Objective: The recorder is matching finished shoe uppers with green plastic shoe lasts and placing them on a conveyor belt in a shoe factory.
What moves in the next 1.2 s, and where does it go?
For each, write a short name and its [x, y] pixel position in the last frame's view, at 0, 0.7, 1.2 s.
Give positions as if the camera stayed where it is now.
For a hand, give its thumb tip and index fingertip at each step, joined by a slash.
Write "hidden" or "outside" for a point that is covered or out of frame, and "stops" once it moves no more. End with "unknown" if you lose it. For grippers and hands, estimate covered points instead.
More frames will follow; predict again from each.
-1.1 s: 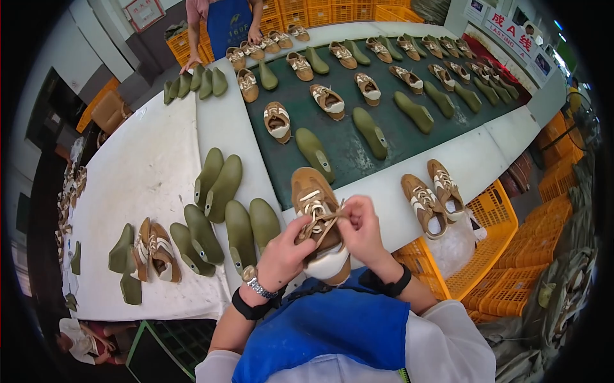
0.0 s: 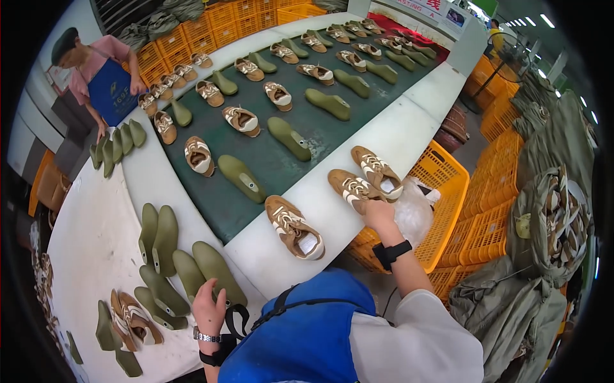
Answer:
brown and white sneaker: [357, 192] [224, 227] [240, 249]
left hand: [222, 292]/[213, 281] [235, 259]/[204, 235] [236, 262]/[224, 250]
right hand: [366, 211]/[368, 210] [254, 289]/[251, 283] [254, 249]/[248, 237]

